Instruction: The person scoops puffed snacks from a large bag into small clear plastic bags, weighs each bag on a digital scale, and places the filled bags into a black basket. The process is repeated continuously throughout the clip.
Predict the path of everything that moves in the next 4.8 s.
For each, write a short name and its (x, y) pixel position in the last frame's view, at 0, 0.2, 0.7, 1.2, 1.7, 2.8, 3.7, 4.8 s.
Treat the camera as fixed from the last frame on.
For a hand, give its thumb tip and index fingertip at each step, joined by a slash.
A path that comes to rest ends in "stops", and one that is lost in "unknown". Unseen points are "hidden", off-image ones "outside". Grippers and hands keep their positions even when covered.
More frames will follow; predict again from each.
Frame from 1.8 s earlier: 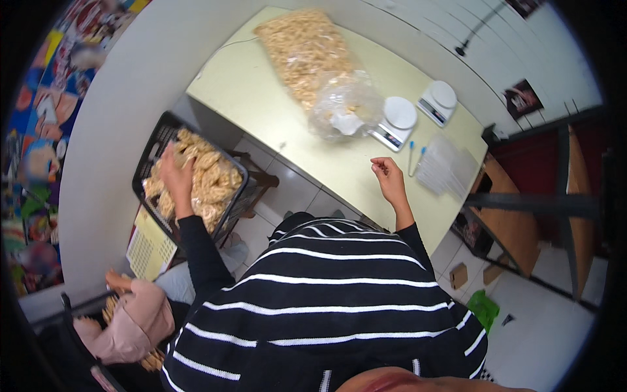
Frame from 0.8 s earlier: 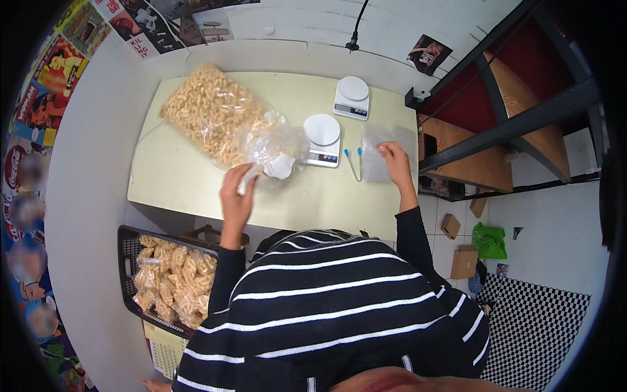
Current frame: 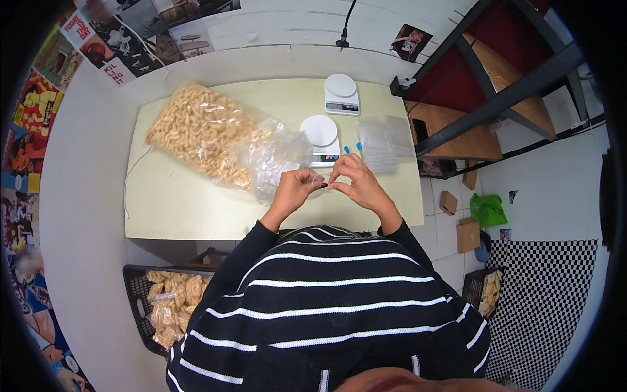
small clear zip bag: (321, 186) (323, 186) (302, 192) (194, 188) (220, 202) (228, 197) (241, 198) (259, 169)
translucent plastic scoop: (287, 171) (287, 171) (287, 171) (278, 176) (260, 163) (244, 152) (256, 158) (311, 150)
left hand: (322, 183)/(320, 183) (327, 190)/(325, 182) (307, 216)/(316, 189) (200, 179)/(192, 167) (225, 197)/(218, 192) (226, 189)/(227, 183) (241, 188)/(242, 183) (275, 173)/(254, 146)
right hand: (332, 187)/(334, 179) (335, 192)/(338, 187) (325, 192)/(323, 182) (296, 183)/(292, 179) (266, 173)/(267, 162) (269, 176)/(265, 165) (280, 177)/(274, 172) (344, 138)/(336, 141)

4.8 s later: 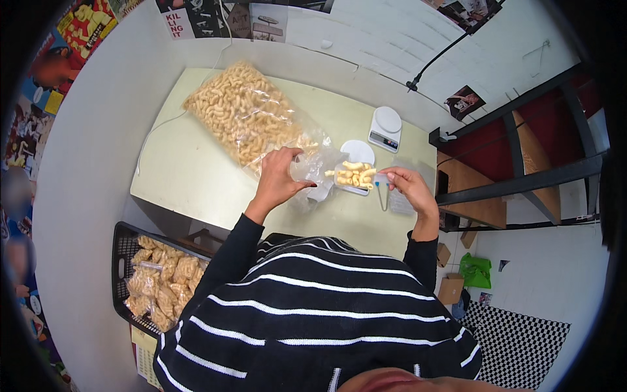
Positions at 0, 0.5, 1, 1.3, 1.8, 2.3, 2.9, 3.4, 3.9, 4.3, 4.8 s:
small clear zip bag: (299, 176) (306, 176) (276, 172) (273, 168) (277, 166) (299, 184) (239, 177) (247, 191) (246, 187) (246, 187) (251, 181)
translucent plastic scoop: (356, 176) (323, 169) (352, 186) (320, 187) (320, 187) (320, 187) (307, 183) (287, 163) (280, 157) (287, 148) (282, 155)
single puffed snack piece: hidden (357, 242) (357, 242) (357, 242) (351, 248) (350, 175) hidden hidden hidden hidden hidden
left hand: (313, 185)/(302, 153) (324, 190)/(314, 153) (296, 181)/(280, 148) (289, 179)/(277, 147) (292, 179)/(282, 145) (312, 201)/(304, 164) (256, 176)/(238, 157) (259, 190)/(244, 176) (259, 186)/(245, 173) (259, 187)/(246, 173) (262, 178)/(249, 165)
right hand: (387, 175)/(379, 174) (338, 158)/(340, 153) (370, 180)/(369, 179) (369, 205)/(371, 199) (351, 254)/(357, 253) (339, 187)/(346, 178) (317, 191)/(317, 182) (286, 183)/(284, 173) (294, 180)/(292, 170) (295, 182)/(293, 173) (290, 182)/(288, 174)

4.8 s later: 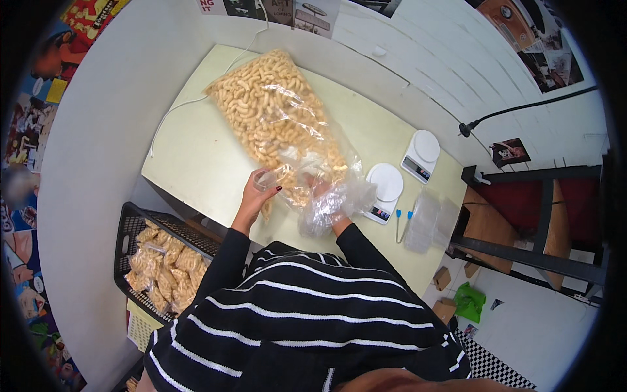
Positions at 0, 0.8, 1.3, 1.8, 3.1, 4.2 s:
small clear zip bag: (267, 188) (279, 195) (313, 207) (322, 207) (278, 207) (310, 211)
large clear bag of puffed snacks: (283, 132) (284, 152) (284, 152) (284, 152) (286, 132) (287, 131)
translucent plastic scoop: (307, 163) (342, 202) (381, 219) (340, 222) (312, 179) (378, 220)
left hand: (279, 188)/(269, 170) (295, 200)/(278, 174) (329, 220)/(316, 186) (338, 223)/(328, 185) (287, 207)/(280, 187) (325, 227)/(316, 191)
right hand: (310, 193)/(309, 183) (366, 212)/(360, 209) (414, 228)/(405, 224) (362, 231)/(363, 222) (319, 204)/(319, 190) (410, 233)/(402, 227)

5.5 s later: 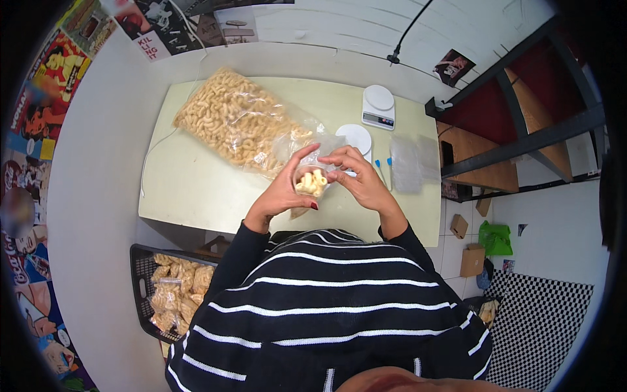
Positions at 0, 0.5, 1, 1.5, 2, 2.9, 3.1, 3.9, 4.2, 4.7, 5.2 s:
small clear zip bag: (310, 186) (350, 173) (345, 172) (343, 179) (333, 185) (342, 180) (339, 181) (242, 174) (231, 181) (246, 195) (266, 198)
translucent plastic scoop: hidden (318, 175) hidden hidden hidden hidden hidden (311, 180) (304, 163) (298, 157) (294, 158)
left hand: (322, 212)/(317, 147) (331, 174)/(331, 165) (331, 168)/(328, 168) (326, 170)/(326, 171) (321, 163)/(321, 164) (324, 162)/(323, 163) (323, 169)/(324, 157) (250, 188)/(242, 151) (244, 185)/(225, 158) (262, 198)/(248, 177) (275, 199)/(268, 182)
right hand: (333, 173)/(327, 163) (371, 171)/(372, 169) (363, 175)/(365, 173) (355, 178)/(356, 177) (354, 176)/(355, 175) (357, 172)/(357, 172) (362, 171)/(360, 172) (321, 181)/(319, 177) (301, 174)/(302, 166) (313, 175)/(315, 170) (320, 184)/(316, 180)

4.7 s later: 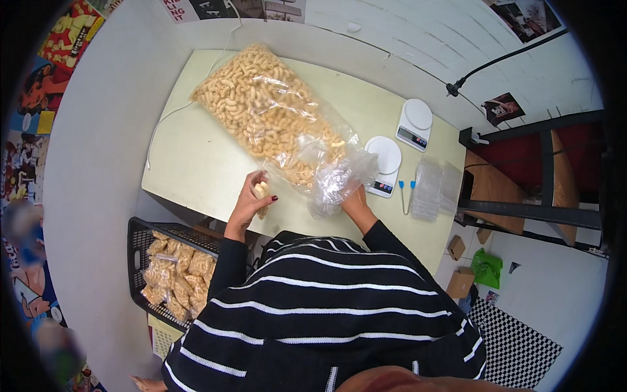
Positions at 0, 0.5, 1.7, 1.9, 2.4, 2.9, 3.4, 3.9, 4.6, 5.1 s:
small clear zip bag: (261, 193) (280, 198) (315, 204) (320, 202) (305, 193) (312, 214) (345, 245) (342, 247) (332, 245) (327, 231)
translucent plastic scoop: (321, 159) (317, 159) (379, 197) (356, 212) (370, 208) (353, 208) stops
pinch of puffed snack pieces: hidden hidden hidden hidden hidden hidden hidden (352, 212) (364, 202) hidden
left hand: (277, 200)/(265, 172) (289, 200)/(285, 179) (332, 204)/(315, 163) (338, 202)/(321, 159) (326, 196)/(306, 154) (305, 210)/(319, 168) (344, 216)/(354, 201) (346, 221)/(352, 214) (342, 219)/(350, 212) (327, 198)/(337, 191)
right hand: (333, 181)/(336, 175) (338, 192)/(335, 186) (421, 187)/(412, 184) (397, 181)/(392, 177) (415, 187)/(411, 183) (370, 195)/(367, 186) (362, 211)/(362, 203) (358, 223)/(361, 215) (363, 208)/(363, 202) (354, 197)/(355, 188)

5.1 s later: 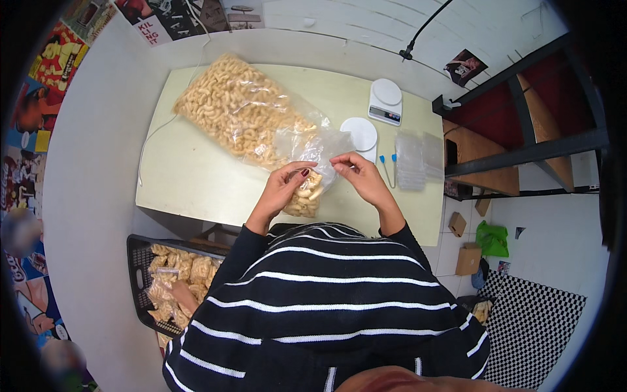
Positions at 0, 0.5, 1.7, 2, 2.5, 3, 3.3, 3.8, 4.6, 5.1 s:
small clear zip bag: (305, 193) (323, 192) (385, 189) (389, 184) (371, 135) (372, 135) (372, 135) (369, 134) (410, 234) (432, 256)
large clear bag of puffed snacks: (252, 120) (252, 120) (265, 118) (261, 119) (257, 124) stops
left hand: (307, 174)/(316, 167) (325, 178)/(330, 176) (312, 179)/(305, 147) (286, 183)/(288, 151) (286, 196)/(270, 156) (260, 153)/(254, 135) (272, 150)/(270, 134) (280, 160)/(280, 144) (377, 205)/(381, 204) (396, 214)/(398, 212)
right hand: (334, 172)/(334, 164) (337, 183)/(338, 176) (397, 187)/(394, 190) (397, 183)/(395, 184) (382, 136)/(383, 139) (420, 201)/(425, 199) (415, 191)/(421, 185) (377, 137)/(380, 134) (395, 215)/(397, 213) (416, 235)/(417, 234)

